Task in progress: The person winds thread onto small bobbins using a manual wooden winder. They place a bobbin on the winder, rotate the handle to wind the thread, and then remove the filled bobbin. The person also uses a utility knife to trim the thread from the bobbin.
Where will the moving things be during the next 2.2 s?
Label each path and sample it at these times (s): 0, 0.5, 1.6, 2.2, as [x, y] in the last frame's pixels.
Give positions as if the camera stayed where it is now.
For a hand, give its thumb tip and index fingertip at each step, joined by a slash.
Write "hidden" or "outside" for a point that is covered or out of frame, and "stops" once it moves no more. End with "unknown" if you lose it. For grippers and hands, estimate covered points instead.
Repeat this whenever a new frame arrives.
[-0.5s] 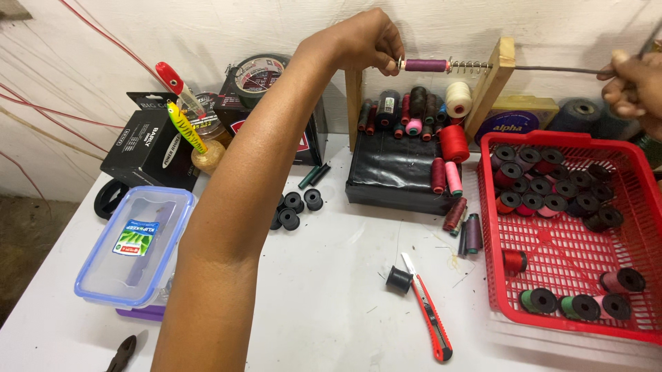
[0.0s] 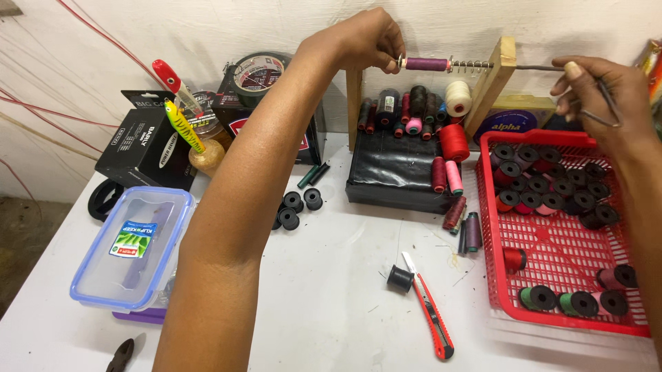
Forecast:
metal winder crank rod: [564, 69] [559, 98] stops
black thread bobbin: [400, 279] [400, 279] [400, 280] [391, 309]
left hand: [393, 72]/[401, 64] [399, 62]/[407, 43] [381, 285]/[379, 262] [383, 319]/[382, 290]
right hand: [569, 65]/[556, 61] [603, 95]/[596, 54] [402, 298]/[410, 273] [393, 301]/[391, 283]

